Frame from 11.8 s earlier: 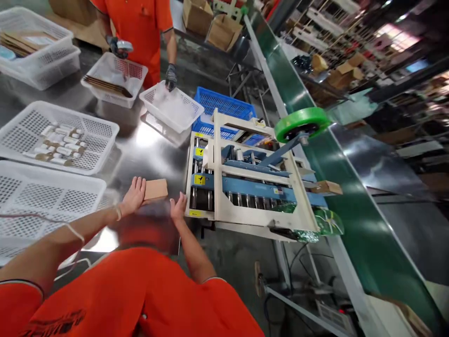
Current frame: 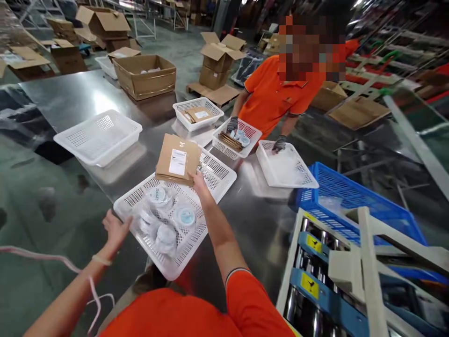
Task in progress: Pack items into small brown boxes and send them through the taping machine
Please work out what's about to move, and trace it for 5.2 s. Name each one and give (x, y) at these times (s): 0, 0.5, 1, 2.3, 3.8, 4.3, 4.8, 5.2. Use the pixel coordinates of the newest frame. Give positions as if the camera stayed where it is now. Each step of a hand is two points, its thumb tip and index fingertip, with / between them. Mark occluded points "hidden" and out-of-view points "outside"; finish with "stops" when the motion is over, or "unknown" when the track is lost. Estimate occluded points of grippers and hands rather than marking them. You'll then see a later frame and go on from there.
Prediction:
small brown cardboard box: hidden hidden hidden (237, 263) (214, 260) (215, 258) (215, 256) (212, 261)
stack of flat brown box blanks: (178, 160) (174, 195) (178, 199) (171, 204) stops
round item in a white plastic bag: hidden hidden hidden hidden hidden hidden (235, 247) (210, 261)
right hand: (186, 169)/(188, 168) (190, 192)/(189, 186) (200, 206)/(200, 203) (228, 260)/(220, 258) (209, 274)/(213, 284) unknown

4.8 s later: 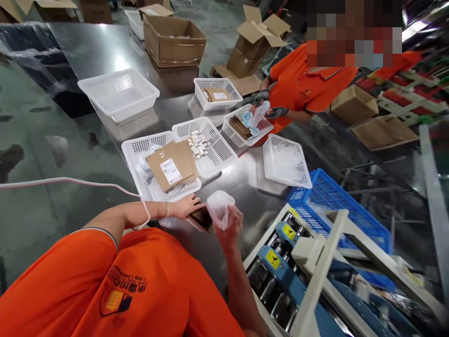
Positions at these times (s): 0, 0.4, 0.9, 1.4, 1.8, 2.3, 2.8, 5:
small brown cardboard box: (201, 217) (198, 219) (204, 228) (203, 228) (200, 220) (200, 217) (202, 216) (287, 241)
round item in a white plastic bag: (220, 208) (197, 218) hidden hidden hidden hidden hidden hidden
small white bottle: hidden hidden hidden hidden (220, 199) (196, 217) (206, 218) hidden
left hand: (189, 218)/(204, 206) (197, 231)/(207, 211) (193, 234)/(201, 229) (192, 234)/(196, 228) (191, 226)/(190, 224) (194, 223)/(188, 218) (192, 223)/(194, 221) (278, 248)/(288, 236)
right hand: (212, 215)/(219, 202) (200, 214)/(201, 213) (189, 138)/(188, 134) (196, 156)/(195, 152) (223, 199)/(221, 190) (201, 220)/(199, 218) (216, 220)/(213, 221) (219, 249)/(222, 245)

